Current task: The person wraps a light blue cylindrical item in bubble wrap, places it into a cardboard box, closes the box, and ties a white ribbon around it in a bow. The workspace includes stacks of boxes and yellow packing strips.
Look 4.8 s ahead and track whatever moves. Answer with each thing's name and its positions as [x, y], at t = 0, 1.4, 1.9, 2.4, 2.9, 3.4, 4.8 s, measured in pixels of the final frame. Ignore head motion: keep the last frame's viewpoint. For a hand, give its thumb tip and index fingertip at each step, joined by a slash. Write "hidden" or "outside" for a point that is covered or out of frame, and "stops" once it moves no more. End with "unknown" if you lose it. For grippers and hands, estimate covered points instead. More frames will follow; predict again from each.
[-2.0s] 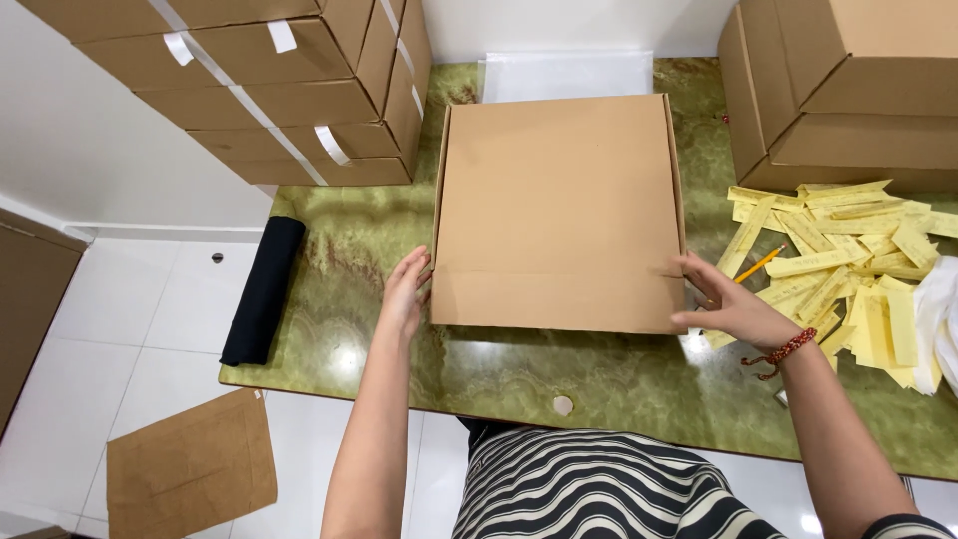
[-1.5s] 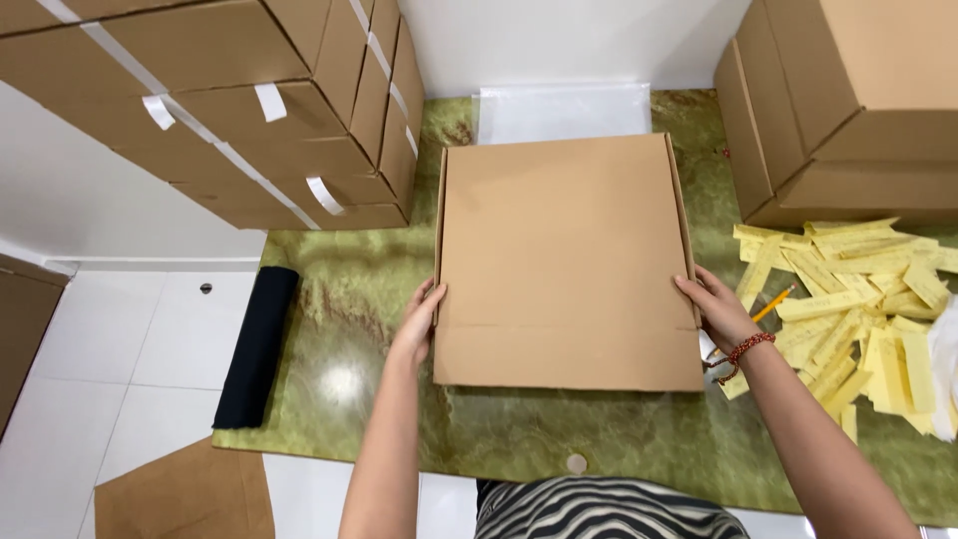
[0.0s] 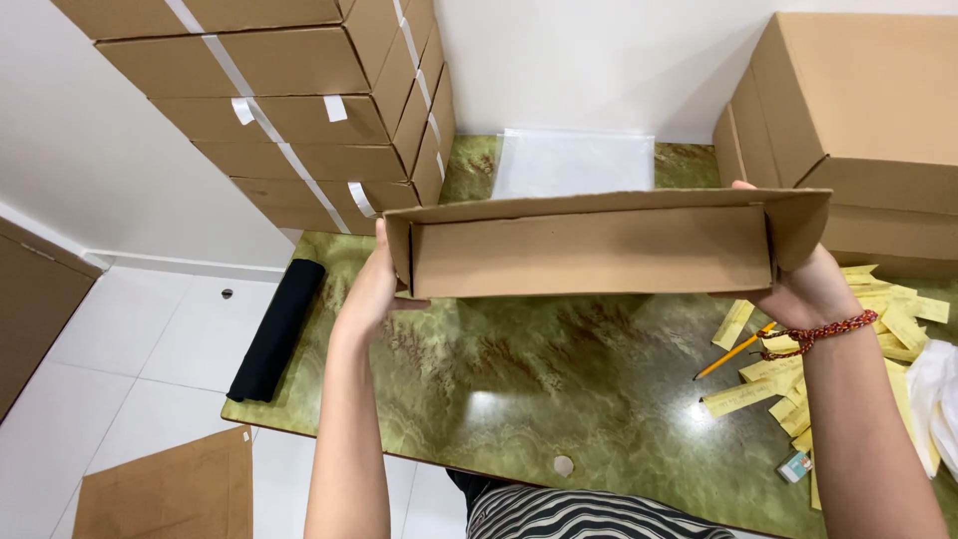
brown cardboard mailer box: [591, 244] [592, 269] [577, 301] [560, 301] [561, 313] [552, 326] [548, 333]
left hand: [383, 219]/[431, 224] [428, 265]/[433, 278] [464, 328]/[430, 323] [449, 346]/[438, 348] [452, 365]/[436, 361] [440, 399]/[423, 388] [944, 466]/[947, 455]
right hand: [758, 204]/[736, 194] [800, 239]/[740, 226] [700, 304]/[703, 285] [675, 328]/[685, 321] [628, 420]/[669, 357] [625, 453]/[672, 400] outside

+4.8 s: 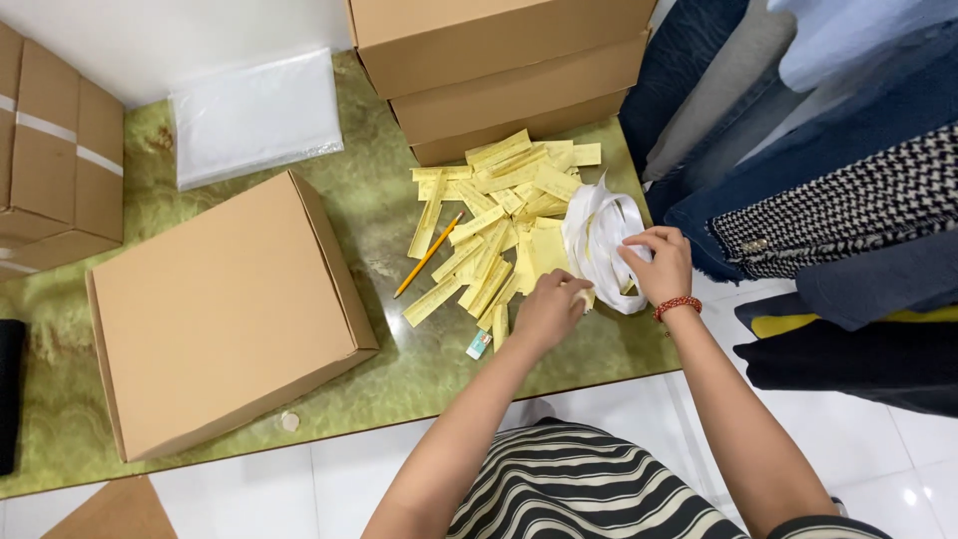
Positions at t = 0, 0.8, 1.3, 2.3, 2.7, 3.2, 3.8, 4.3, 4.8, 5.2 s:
long white ribbon: [599, 255] [571, 234] [310, 315] outside outside outside outside outside outside outside
left hand: [580, 304]/[589, 291] [525, 223]/[528, 220] [138, 386]/[153, 388] outside outside outside outside outside outside outside
right hand: [621, 249]/[625, 244] [582, 293]/[627, 248] [501, 270]/[496, 257] outside outside outside outside outside outside outside

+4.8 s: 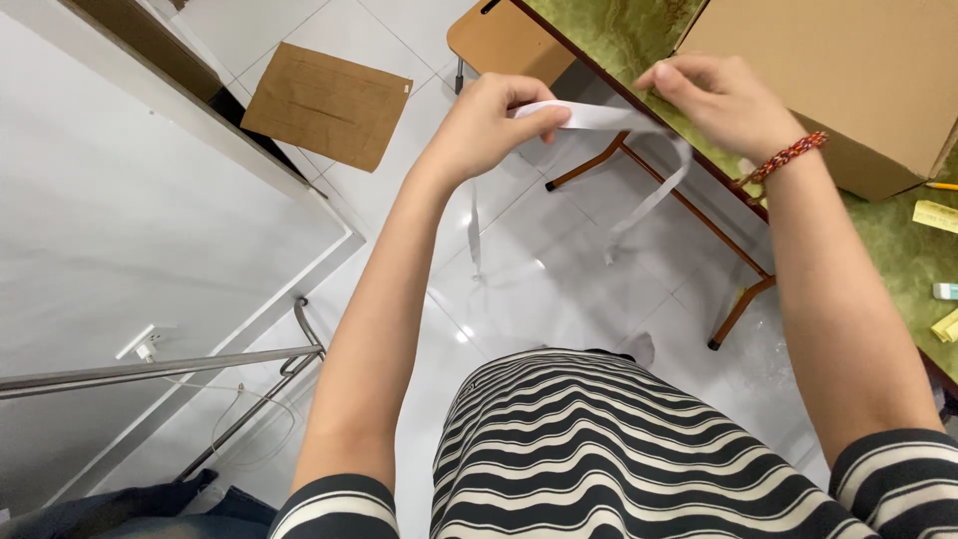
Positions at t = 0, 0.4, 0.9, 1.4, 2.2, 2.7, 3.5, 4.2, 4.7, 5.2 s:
brown cardboard mailer box: [838, 78] [838, 78] [838, 78] [838, 78] [838, 78] [838, 78] [821, 51] [897, 8] outside outside
long white ribbon: [599, 117] [594, 142] [637, 129] [845, 76] [833, 40] [824, 48] [827, 39] outside outside outside
left hand: [566, 113]/[547, 144] [597, 116]/[589, 146] [567, 131]/[569, 137] [712, 31]/[695, 42] outside outside outside outside outside outside
right hand: [654, 70]/[639, 93] [596, 83]/[572, 112] [694, 122]/[695, 130] outside outside outside/[944, 120] outside/[943, 110] outside outside outside/[941, 69]

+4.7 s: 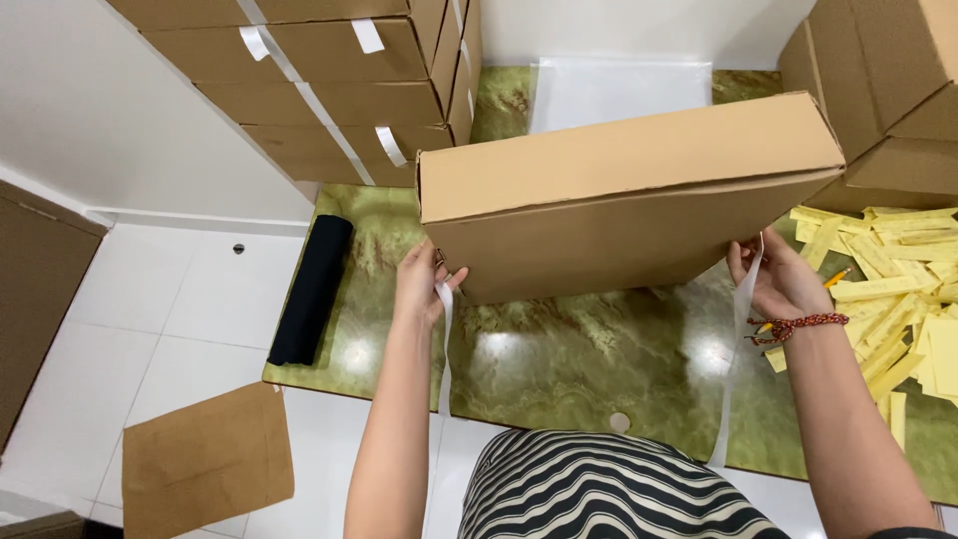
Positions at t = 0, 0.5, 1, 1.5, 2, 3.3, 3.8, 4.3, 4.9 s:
brown cardboard mailer box: [617, 198] [634, 203] [634, 203] [634, 203] [615, 214] [614, 226] [614, 226] [614, 226] [617, 217]
long white ribbon: [445, 307] [484, 302] [582, 302] [597, 312] [603, 309] [613, 296] [607, 285] [606, 280] [606, 295]
left hand: [436, 235]/[441, 245] [470, 278]/[475, 279] [583, 288]/[579, 296] [603, 302]/[594, 306] [606, 303]/[596, 303] [611, 306]/[635, 301] outside [577, 102]/[571, 123] [637, 235]/[617, 222]
right hand: [762, 223]/[761, 230] [710, 267]/[701, 278] [602, 289]/[608, 304] [590, 289]/[603, 306] [600, 291]/[600, 302] [603, 298]/[610, 302] [605, 299]/[599, 305] [608, 295]/[601, 300] [608, 295]/[610, 308]

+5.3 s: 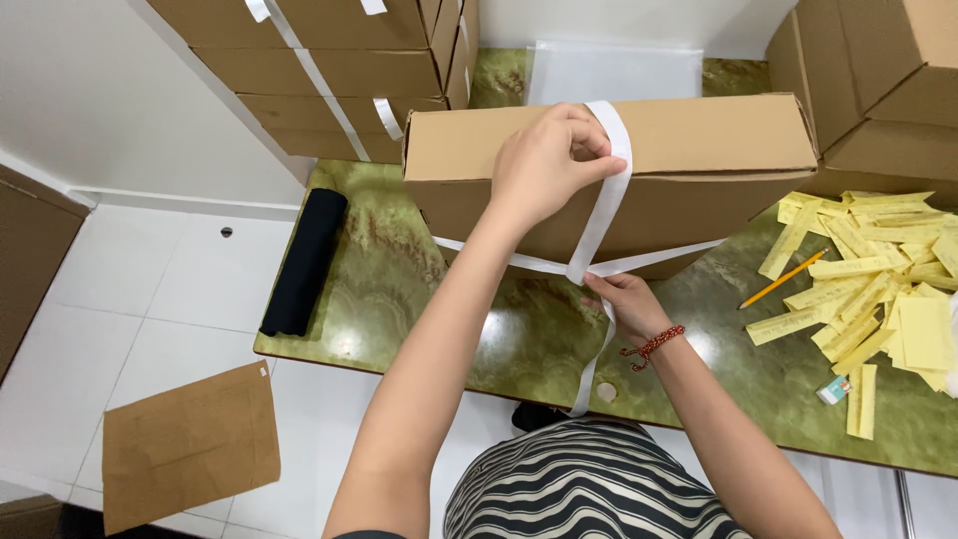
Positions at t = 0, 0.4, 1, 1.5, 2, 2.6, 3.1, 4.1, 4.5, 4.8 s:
brown cardboard mailer box: [606, 187] [609, 185] [604, 182] [607, 179] [608, 185] [620, 156] [584, 201] [581, 277] [583, 253] [588, 245]
long white ribbon: [581, 266] [588, 268] [582, 261] [573, 244] [575, 244] [584, 234] [526, 290] [570, 230] [578, 244] [586, 243]
left hand: [619, 168]/[603, 164] [600, 145]/[581, 154] [586, 116]/[573, 123] [590, 121]/[579, 122] [622, 216]/[608, 95] [596, 171]/[594, 59] [474, 252]/[512, 105] [548, 336]/[583, 299] [588, 346]/[605, 327] [602, 338]/[600, 308]
right hand: [583, 273]/[582, 281] [595, 280]/[578, 293] [578, 287]/[558, 295] [558, 262]/[545, 279] [557, 261]/[544, 267] [570, 283]/[557, 285] [641, 257]/[633, 251] [619, 135]/[604, 133] [613, 248]/[612, 249] [616, 316]/[615, 319]

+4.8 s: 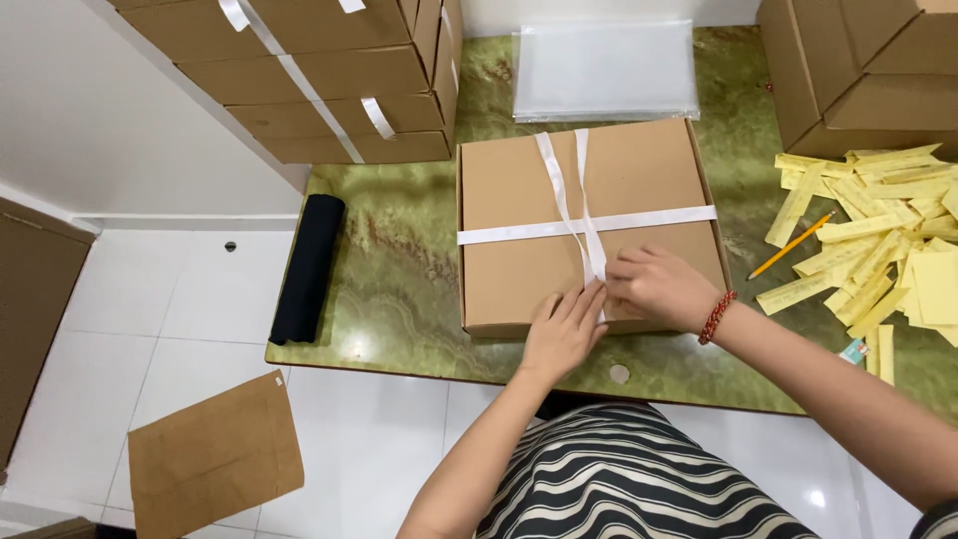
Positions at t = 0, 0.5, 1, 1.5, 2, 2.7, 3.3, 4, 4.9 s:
long white ribbon: [585, 226] [579, 223] [580, 220] [578, 221] [579, 217] [573, 207] [568, 218] stops
left hand: [608, 321]/[604, 290] [573, 279]/[574, 255] [515, 243]/[509, 230] [459, 229]/[457, 232] [575, 234]/[555, 222] [561, 188]/[563, 190] [553, 197]/[546, 189] [559, 199]/[551, 187] [563, 210]/[556, 192]
right hand: [621, 297]/[620, 300] [627, 343]/[625, 344] [663, 250]/[666, 260] [704, 207]/[698, 225] [665, 157]/[658, 138] [560, 83]/[544, 94] [592, 132]/[572, 125] [579, 126]/[573, 123] [594, 118]/[585, 113]

